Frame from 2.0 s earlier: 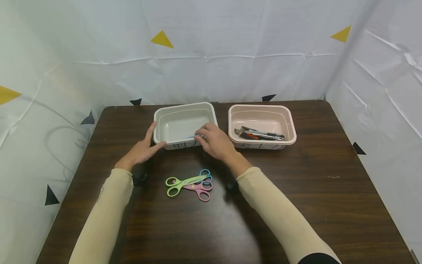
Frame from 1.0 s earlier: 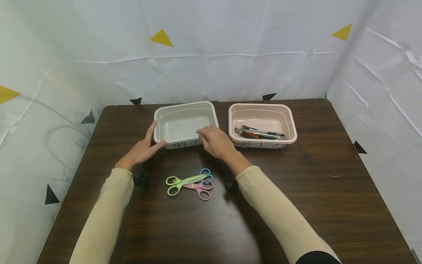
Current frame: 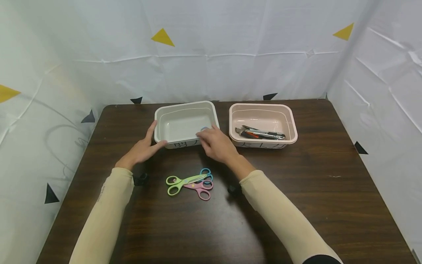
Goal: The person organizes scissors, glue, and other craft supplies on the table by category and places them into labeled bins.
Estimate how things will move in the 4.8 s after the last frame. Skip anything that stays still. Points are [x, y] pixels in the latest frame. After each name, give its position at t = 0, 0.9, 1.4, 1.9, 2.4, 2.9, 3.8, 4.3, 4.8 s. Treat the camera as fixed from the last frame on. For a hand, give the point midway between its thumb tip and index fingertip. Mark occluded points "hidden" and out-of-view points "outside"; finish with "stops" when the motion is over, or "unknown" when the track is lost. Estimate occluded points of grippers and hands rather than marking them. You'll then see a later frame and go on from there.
green scissors: [185, 182] [185, 182] [185, 181] [184, 181] [184, 180] [182, 181] [182, 176] [184, 166] [185, 156]
right hand: [200, 138] [193, 175] [194, 177] [195, 177] [195, 177] [194, 177] [194, 174] [197, 166] [198, 156]

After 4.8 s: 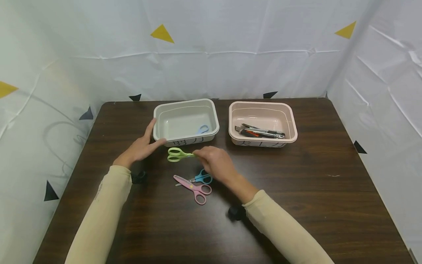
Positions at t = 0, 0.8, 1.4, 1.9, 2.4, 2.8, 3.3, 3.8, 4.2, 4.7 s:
green scissors: [184, 155] [190, 128] [189, 129] [189, 133] hidden hidden hidden hidden hidden hidden
right hand: [197, 154] [206, 130] [205, 128] [205, 131] [204, 134] [205, 134] [206, 134] [204, 135] [202, 139] [201, 175]

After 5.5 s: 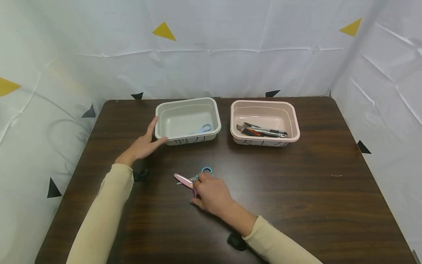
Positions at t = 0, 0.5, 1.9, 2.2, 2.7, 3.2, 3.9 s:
pink scissors: [191, 185] [192, 190] [201, 151] [203, 139] [205, 123] [204, 113] [192, 120]
right hand: [197, 194] [201, 191] [203, 154] [202, 142] [204, 125] [203, 118] [197, 122]

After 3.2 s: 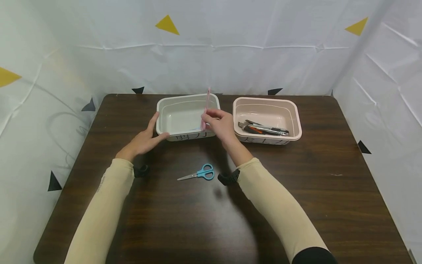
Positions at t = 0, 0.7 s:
pink scissors: [206, 110] [194, 117]

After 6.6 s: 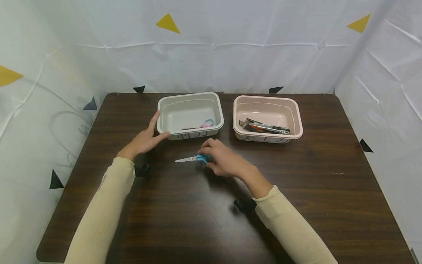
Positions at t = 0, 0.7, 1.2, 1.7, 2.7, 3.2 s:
turquoise-handled scissors: [198, 158] [197, 133] [197, 130] stops
right hand: [204, 158] [200, 135] [200, 132] [201, 130] stops

